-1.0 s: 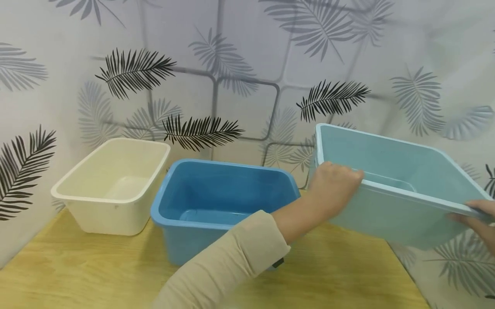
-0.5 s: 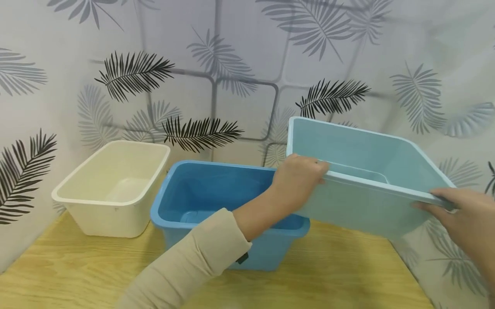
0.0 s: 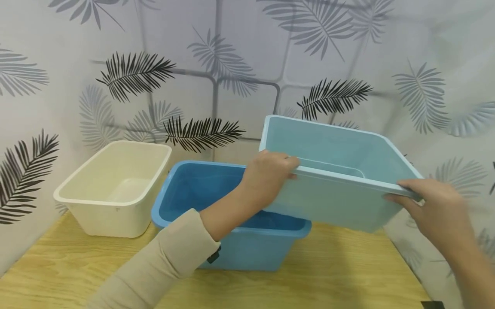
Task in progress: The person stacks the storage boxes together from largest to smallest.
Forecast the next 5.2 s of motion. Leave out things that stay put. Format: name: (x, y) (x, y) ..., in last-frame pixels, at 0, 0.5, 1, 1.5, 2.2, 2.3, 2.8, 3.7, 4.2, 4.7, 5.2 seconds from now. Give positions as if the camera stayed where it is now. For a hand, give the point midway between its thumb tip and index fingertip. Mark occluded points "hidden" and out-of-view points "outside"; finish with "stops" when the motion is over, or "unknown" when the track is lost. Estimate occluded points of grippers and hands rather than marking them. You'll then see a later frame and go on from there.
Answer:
light blue plastic storage box: (334, 175) (307, 171) (289, 170) (266, 170) (247, 174) (245, 175) (240, 180) (239, 187) (236, 191) (234, 193) (232, 194)
left hand: (292, 175) (267, 172) (250, 171) (228, 172) (210, 179) (210, 181) (205, 189) (204, 201) (203, 207) (202, 209) (200, 217)
right hand: (383, 189) (358, 182) (337, 179) (316, 177) (297, 183) (295, 186) (287, 194) (283, 207) (280, 212) (278, 213) (277, 217)

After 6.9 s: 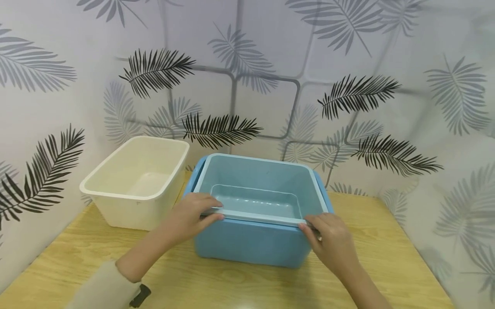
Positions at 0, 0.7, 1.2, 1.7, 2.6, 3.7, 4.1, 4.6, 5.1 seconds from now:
cream plastic storage box: (136, 180) (136, 180) (136, 180) (136, 180) (135, 179) (133, 187) (130, 189) stops
left hand: (226, 208) (179, 196) (153, 196) (146, 197) (150, 201) (115, 209) (103, 210) (127, 212) (130, 213)
right hand: (298, 217) (254, 210) (214, 212) (164, 223) (160, 207) (153, 209) (151, 208) (157, 203) (159, 201)

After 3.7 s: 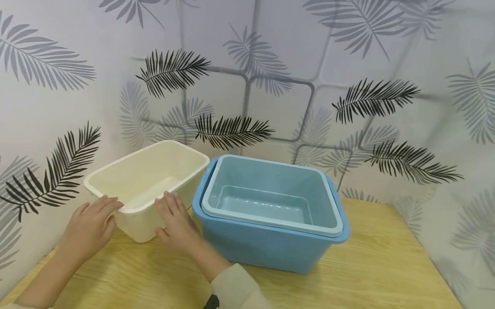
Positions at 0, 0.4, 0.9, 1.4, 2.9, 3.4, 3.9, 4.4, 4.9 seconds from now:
cream plastic storage box: (147, 185) (144, 187) (143, 185) (142, 185) (140, 188) (139, 191) (138, 194) (133, 198) (123, 203)
left hand: (128, 207) (117, 206) (141, 209) (143, 211) (140, 204) (131, 207) (129, 206) (116, 218) (98, 222)
right hand: (165, 207) (164, 207) (169, 202) (171, 200) (176, 202) (170, 207) (170, 206) (176, 213) (174, 211)

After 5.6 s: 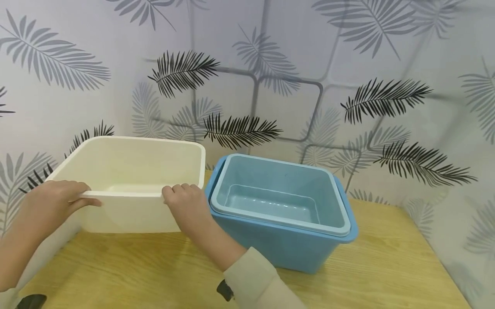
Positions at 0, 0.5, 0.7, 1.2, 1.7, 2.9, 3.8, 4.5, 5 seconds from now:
cream plastic storage box: (133, 183) (138, 169) (138, 161) (145, 140) (172, 139) (232, 145) (277, 151) (288, 161) (287, 171)
left hand: (103, 200) (105, 183) (104, 174) (107, 152) (133, 151) (203, 154) (246, 160) (261, 171) (259, 179)
right hand: (177, 195) (184, 183) (185, 177) (195, 159) (217, 154) (273, 160) (318, 165) (330, 178) (327, 186)

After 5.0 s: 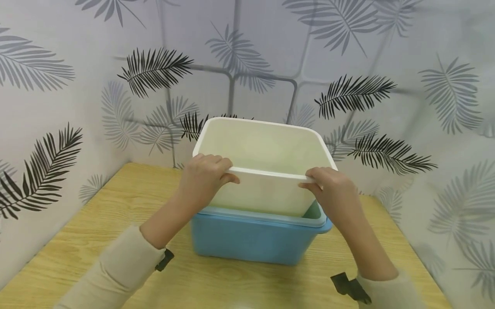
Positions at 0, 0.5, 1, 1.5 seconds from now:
cream plastic storage box: (262, 167) (260, 174) (258, 178) hidden
left hand: (235, 177) (232, 188) (233, 193) unknown
right hand: (301, 181) (295, 191) (293, 197) unknown

